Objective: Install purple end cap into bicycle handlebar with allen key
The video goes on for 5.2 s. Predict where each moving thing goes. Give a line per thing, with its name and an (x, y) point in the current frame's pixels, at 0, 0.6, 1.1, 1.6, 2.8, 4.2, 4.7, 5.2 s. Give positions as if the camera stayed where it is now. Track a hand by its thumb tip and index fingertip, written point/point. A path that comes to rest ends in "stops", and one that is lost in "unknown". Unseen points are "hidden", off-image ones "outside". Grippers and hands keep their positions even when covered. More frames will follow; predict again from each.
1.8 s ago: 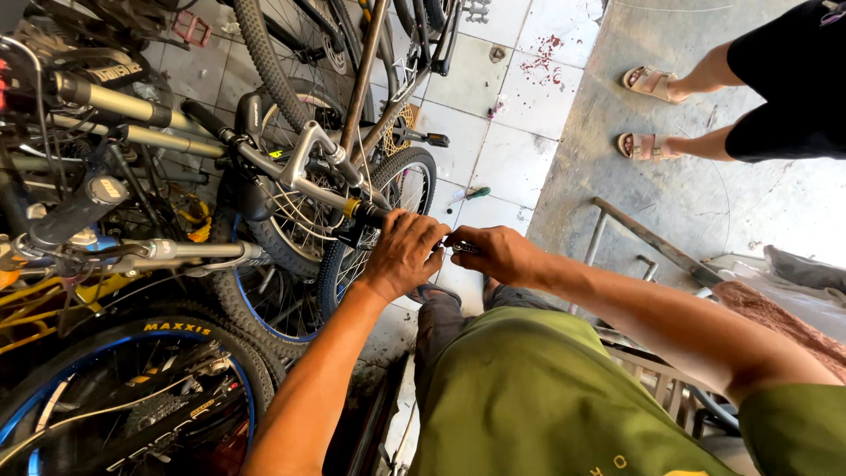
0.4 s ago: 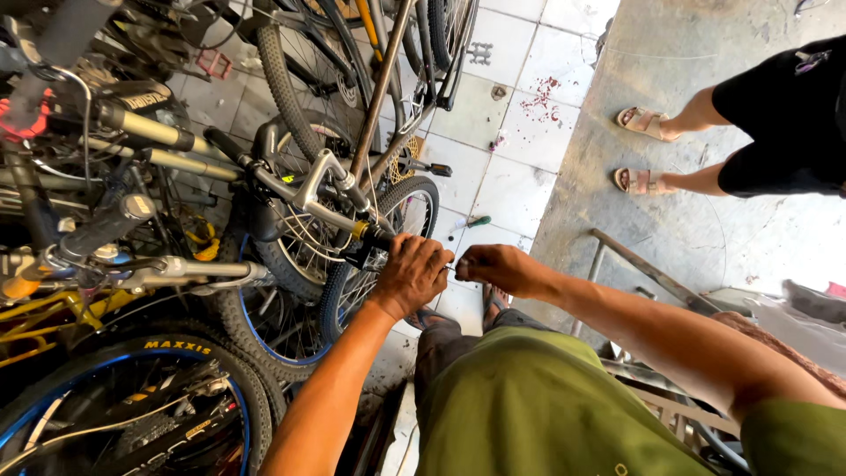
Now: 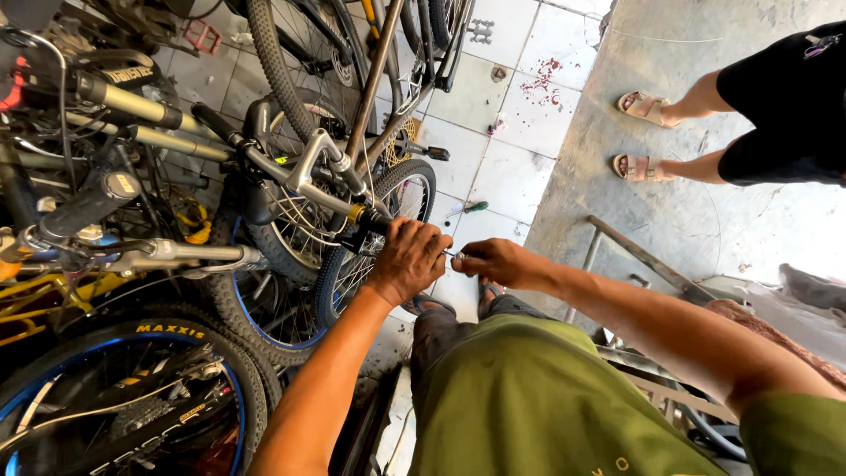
folding allen key multi-tool: (467, 258) (467, 252) (473, 256) (480, 275) (465, 253) (464, 254) (482, 274) (465, 249)
right hand: (456, 263)/(463, 268) (451, 265)/(458, 258) (453, 262)/(461, 252) (453, 251)/(453, 269) (453, 269)/(458, 261) (450, 271)/(450, 255) (456, 261)/(459, 257) (438, 256)/(446, 250)

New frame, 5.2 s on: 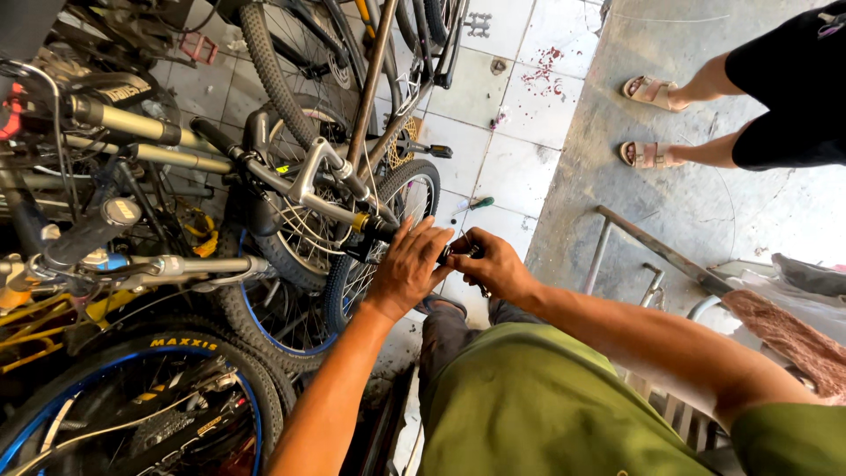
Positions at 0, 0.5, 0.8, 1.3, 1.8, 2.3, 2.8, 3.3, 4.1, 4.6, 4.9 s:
purple handlebar end cap: hidden (451, 253) (458, 259) (499, 279) (471, 267) (482, 271) (483, 277) (489, 280) (498, 284) stops
folding allen key multi-tool: (475, 254) (478, 258) (485, 261) (531, 292) (518, 298) (530, 296) (532, 291) (534, 301) stops
left hand: (459, 261)/(453, 230) (442, 270)/(433, 249) (455, 283)/(454, 275) (507, 281)/(499, 267) (454, 262)/(460, 253) (470, 270)/(469, 260) (465, 274)/(471, 269) (475, 277)/(474, 269) (482, 280)/(479, 270) stops
right hand: (448, 263)/(455, 255) (455, 263)/(460, 253) (467, 262)/(469, 255) (509, 282)/(508, 268) (516, 314)/(504, 286) (514, 309)/(506, 281) (515, 313)/(514, 276) (513, 316)/(509, 287) (518, 317)/(513, 290) stops

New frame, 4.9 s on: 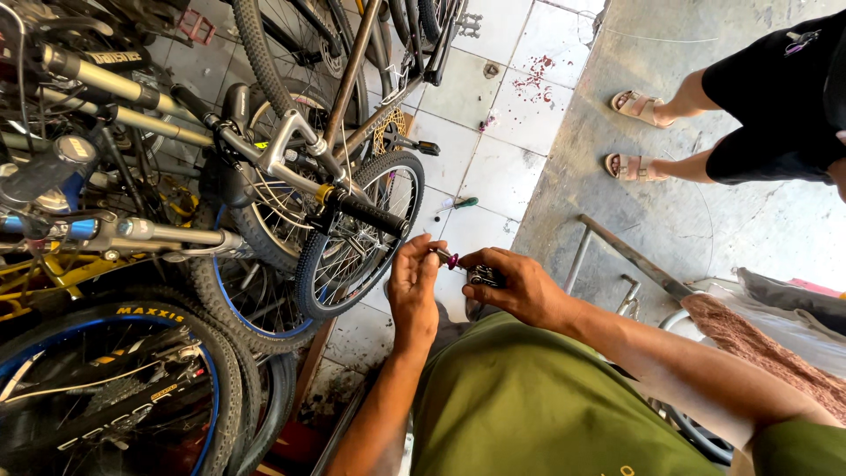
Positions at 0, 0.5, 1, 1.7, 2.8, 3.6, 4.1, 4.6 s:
purple handlebar end cap: (448, 259) (446, 257) (448, 249) (454, 243) (448, 255) (449, 250) (528, 232) (605, 280)
folding allen key multi-tool: (482, 276) (481, 274) (481, 265) (487, 258) (477, 267) (482, 264) (552, 259) (620, 324)
left hand: (432, 255)/(429, 238) (428, 251)/(428, 240) (433, 237)/(432, 234) (440, 230)/(441, 226) (432, 245)/(431, 239) (439, 243)/(434, 233) (527, 218)/(529, 211) (614, 269)/(610, 259)
right hand: (464, 292)/(462, 266) (462, 293)/(459, 268) (459, 282)/(458, 255) (465, 279)/(465, 250) (463, 286)/(463, 254) (473, 277)/(470, 254) (532, 266)/(534, 242) (597, 313)/(609, 298)

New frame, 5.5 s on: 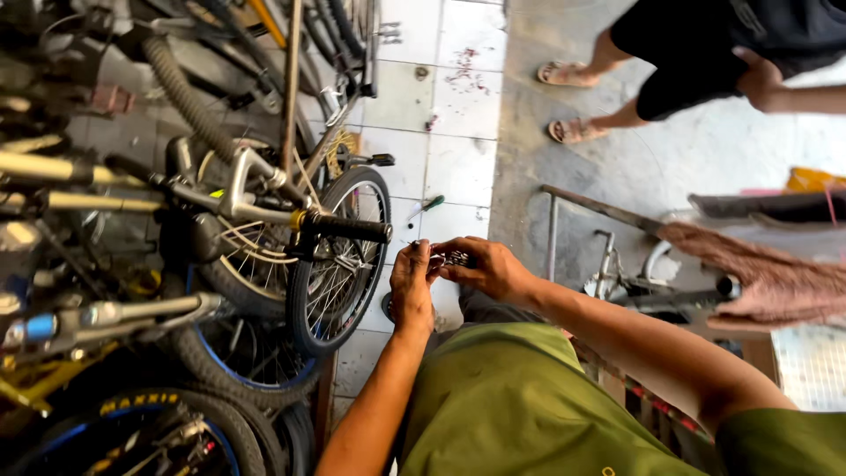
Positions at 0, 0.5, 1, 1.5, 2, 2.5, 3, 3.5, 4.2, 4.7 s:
purple handlebar end cap: (435, 258) (398, 235) (387, 233) hidden hidden hidden hidden hidden hidden hidden
folding allen key multi-tool: (456, 258) (431, 238) (413, 234) (420, 235) (419, 234) (418, 234) (418, 233) (416, 233) (422, 234) (429, 233)
left hand: (424, 243)/(426, 247) (394, 238)/(402, 232) (387, 247)/(376, 224) (395, 246)/(395, 223) stops
right hand: (434, 273)/(431, 251) (405, 258)/(401, 241) (397, 252)/(397, 234) (401, 255)/(400, 232) (403, 252)/(402, 231) (404, 250)/(401, 231) (403, 248)/(401, 231) (400, 248)/(399, 235) (401, 239)/(401, 236) (405, 243)/(412, 240)

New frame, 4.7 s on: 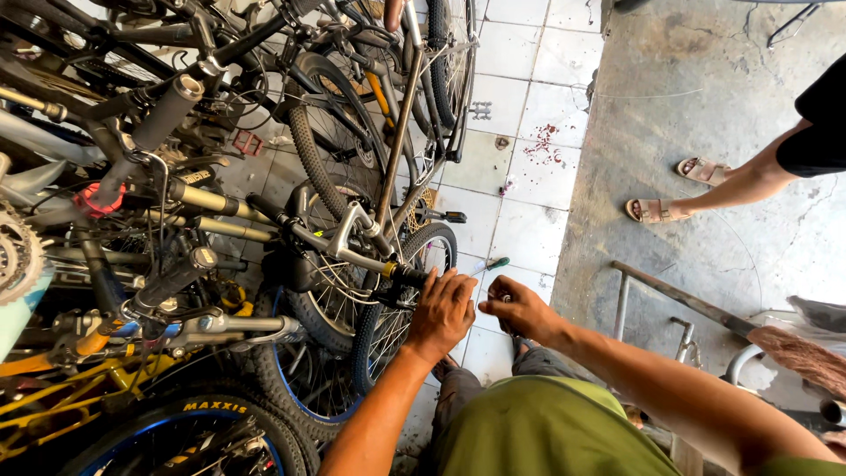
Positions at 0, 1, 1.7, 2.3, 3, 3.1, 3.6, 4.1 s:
purple handlebar end cap: hidden (482, 287) (487, 301) (504, 295) (503, 305) (503, 304) (507, 314) (504, 312)
folding allen key multi-tool: (505, 299) (495, 294) (513, 297) (541, 315) (546, 322) (544, 318) (536, 322) (529, 317)
left hand: (471, 301)/(476, 281) (468, 303)/(474, 273) (474, 304)/(475, 275) (500, 299)/(503, 286) (490, 297)/(494, 292) (490, 296)/(493, 291) (492, 308)/(492, 307) (492, 306)/(490, 303)
right hand: (482, 304)/(488, 302) (475, 296)/(482, 290) (493, 305)/(496, 293) (518, 302)/(518, 295) (542, 323)/(524, 313) (531, 331)/(526, 309) (522, 341)/(521, 314) (513, 330)/(514, 312)

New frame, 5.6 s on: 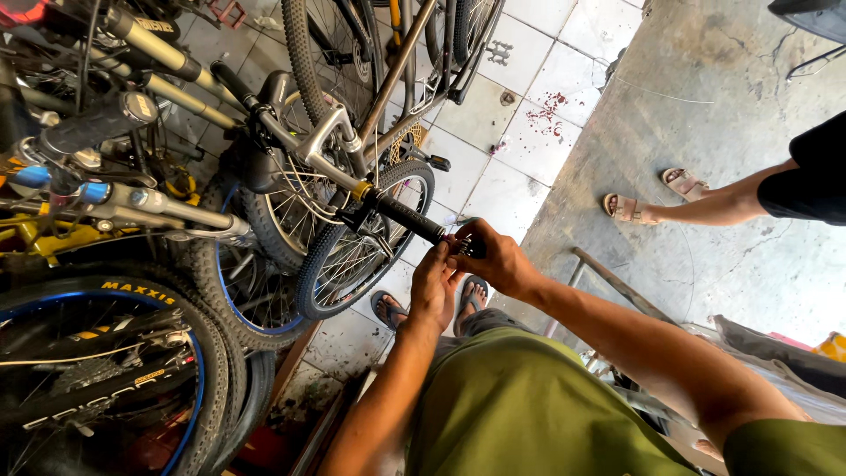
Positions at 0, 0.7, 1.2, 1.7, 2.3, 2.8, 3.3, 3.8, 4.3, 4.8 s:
purple handlebar end cap: (451, 242) (442, 234) (446, 237) (444, 236) (447, 238) (439, 238) (439, 235) stops
folding allen key multi-tool: (472, 246) (470, 245) (466, 245) (468, 250) (465, 248) (456, 251) (446, 247) stops
left hand: (442, 241)/(453, 235) (444, 246)/(436, 215) (450, 249)/(429, 226) (448, 247)/(429, 219) (447, 243)/(449, 232) (441, 246)/(447, 227) (432, 245)/(446, 229) (433, 241)/(443, 227) stops

